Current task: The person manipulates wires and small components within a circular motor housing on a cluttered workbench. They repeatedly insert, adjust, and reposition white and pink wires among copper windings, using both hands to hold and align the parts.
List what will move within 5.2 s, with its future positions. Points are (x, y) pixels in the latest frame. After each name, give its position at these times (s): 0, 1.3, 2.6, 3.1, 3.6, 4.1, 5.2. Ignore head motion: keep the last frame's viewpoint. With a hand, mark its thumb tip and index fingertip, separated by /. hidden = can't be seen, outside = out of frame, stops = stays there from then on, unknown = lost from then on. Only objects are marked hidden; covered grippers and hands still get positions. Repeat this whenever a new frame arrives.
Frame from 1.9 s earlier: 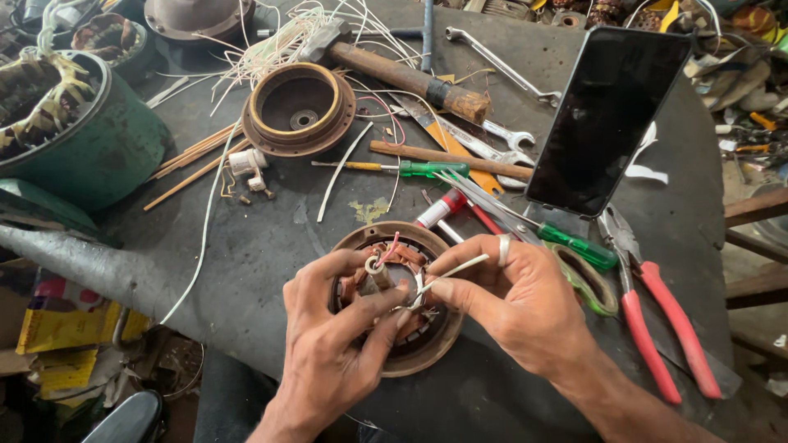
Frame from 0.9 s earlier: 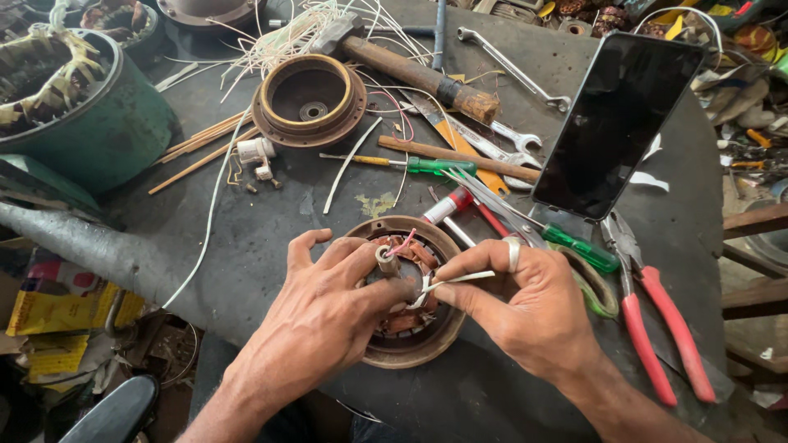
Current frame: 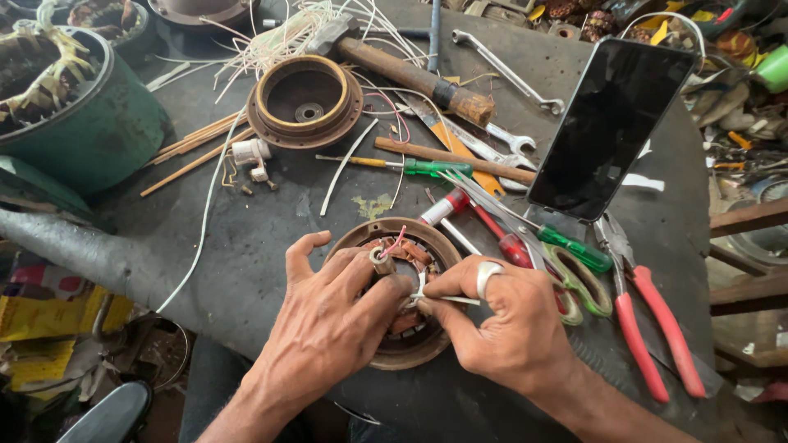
white sleeved wire: (426, 297) (426, 296) (419, 286) (412, 284) (415, 285) (417, 284) (439, 287)
left hand: (400, 308)/(406, 284) (396, 309)/(407, 283) (393, 296)/(381, 204) (392, 298)/(389, 216) (386, 295)/(376, 227) (387, 297)/(373, 222) (433, 299)/(429, 274)
right hand: (432, 304)/(434, 289) (431, 304)/(428, 284) (425, 289)/(428, 278) (418, 284)/(427, 274) (442, 300)/(440, 271) (470, 277)/(469, 263) (456, 287)/(458, 275)

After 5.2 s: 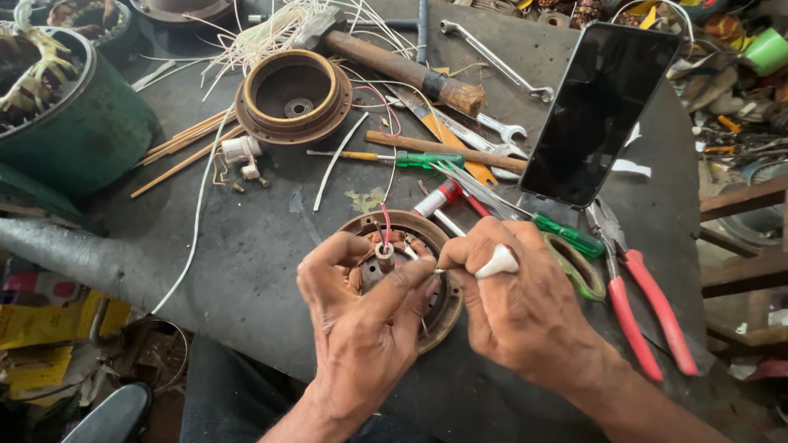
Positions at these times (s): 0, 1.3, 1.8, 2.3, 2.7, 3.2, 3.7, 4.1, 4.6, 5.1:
white sleeved wire: (436, 272) (408, 297) (389, 312) (368, 308) (370, 304) (371, 310) (371, 309) (374, 300) stops
left hand: (431, 285)/(426, 259) (352, 301)/(373, 289) (359, 376)/(377, 295) (359, 333)/(379, 299) (359, 343)/(377, 317) (388, 342)/(380, 308) (389, 344)/(381, 315) (390, 343)/(410, 307) stops
right hand: (453, 272)/(454, 259) (426, 395)/(439, 398) (491, 268)/(498, 243) (430, 312)/(424, 287) (428, 315)/(415, 291) (416, 326)/(398, 306) (418, 316)/(406, 295) (443, 296)/(442, 279) (428, 298)/(412, 284) (420, 304)/(413, 293)

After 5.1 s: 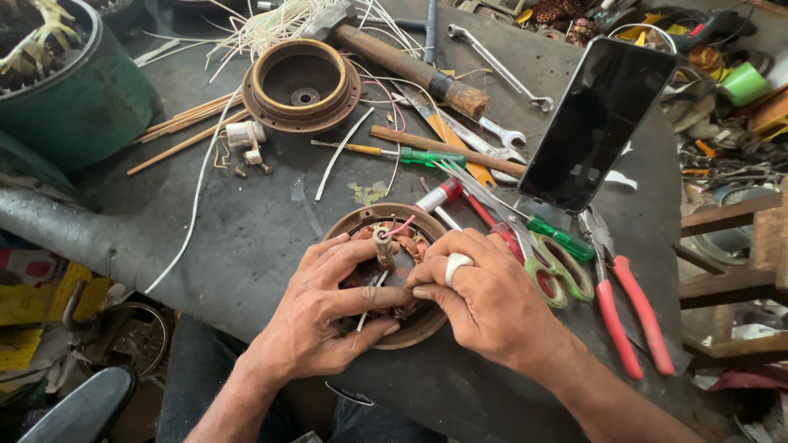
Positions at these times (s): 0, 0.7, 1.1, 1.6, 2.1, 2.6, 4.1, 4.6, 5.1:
white sleeved wire: (376, 289) (375, 290) (374, 293) (375, 290) (376, 289) (376, 299) (398, 289) (397, 293) (392, 294)
left hand: (388, 331)/(405, 300) (385, 336)/(404, 298) (381, 336)/(403, 298) (385, 333)/(404, 297) (385, 332)/(402, 298) (369, 342)/(390, 288) (406, 297)/(401, 280) stops
right hand: (420, 294)/(415, 283) (433, 291)/(418, 284) (450, 283)/(437, 259) (419, 292)/(417, 282) (435, 288)/(405, 278) (433, 300)/(424, 283) (434, 289)/(424, 281) (435, 279)/(427, 267) (430, 306)/(416, 288)

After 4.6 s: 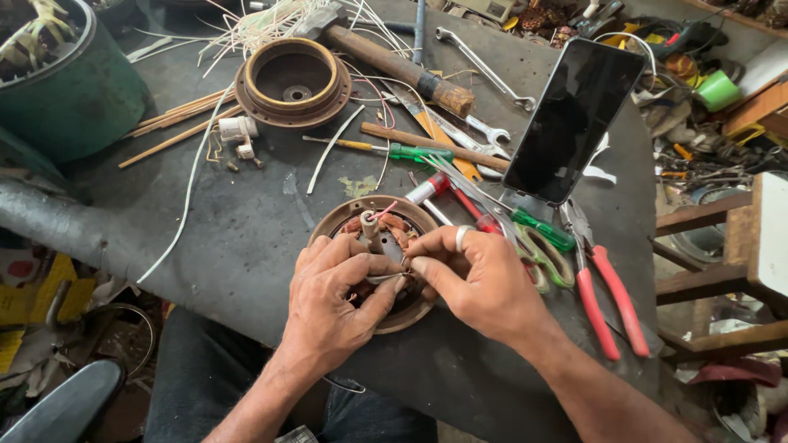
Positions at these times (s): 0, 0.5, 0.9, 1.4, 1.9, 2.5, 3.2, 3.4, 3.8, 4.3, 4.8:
white sleeved wire: (387, 277) (382, 277) (379, 279) (373, 282) (374, 284) (373, 287) (377, 286) (376, 284) (377, 283) stops
right hand: (423, 264)/(415, 253) (418, 287)/(404, 269) (425, 256)/(424, 244) (417, 292)/(406, 271) (420, 276)/(408, 259) (406, 277)/(408, 291) (411, 274)/(412, 288) (421, 270)/(410, 247) (414, 273)/(416, 271) (411, 294)/(412, 274) (426, 252)/(425, 240)

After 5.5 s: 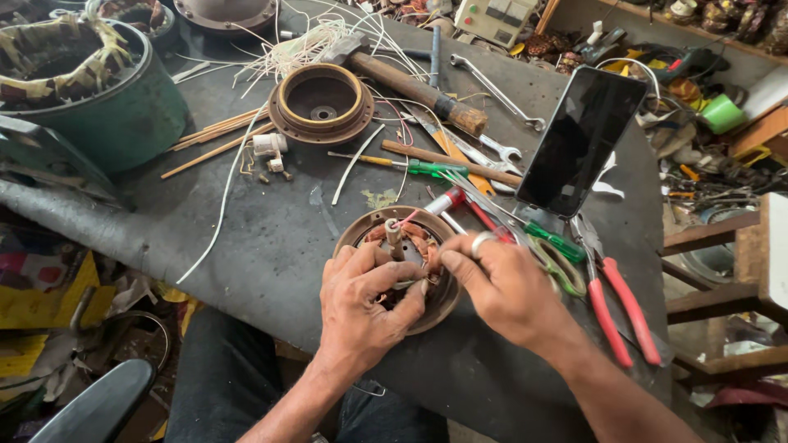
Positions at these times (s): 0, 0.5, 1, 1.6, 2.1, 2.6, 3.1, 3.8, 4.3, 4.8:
right hand: (449, 267)/(447, 268) (446, 275)/(440, 272) (440, 292)/(435, 277) (433, 274)/(424, 262) (435, 295)/(423, 276) (438, 263)/(440, 258) (435, 297)/(421, 277) (426, 287)/(427, 276) (433, 287)/(428, 273) (439, 282)/(433, 271)

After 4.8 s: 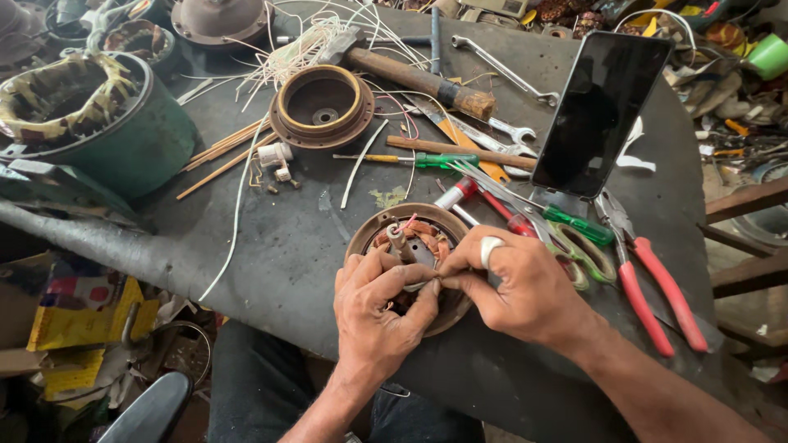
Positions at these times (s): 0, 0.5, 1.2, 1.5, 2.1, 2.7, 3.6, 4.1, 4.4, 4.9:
white sleeved wire: (417, 285) (418, 284) (419, 281) (427, 274) (440, 266) (425, 277) (420, 283) stops
left hand: (431, 288)/(430, 274) (399, 286)/(394, 265) (402, 286)/(391, 224) (413, 274)/(401, 245) (412, 275)/(408, 244) (401, 275)/(383, 235) (407, 286)/(411, 267) (412, 282)/(417, 270) (404, 285)/(414, 269) (412, 285)/(423, 268)
right hand: (457, 280)/(449, 270) (453, 281)/(452, 264) (432, 278)/(431, 255) (432, 259)/(438, 237) (429, 270)/(433, 259) (462, 273)/(445, 236) (439, 284)/(427, 272) stops

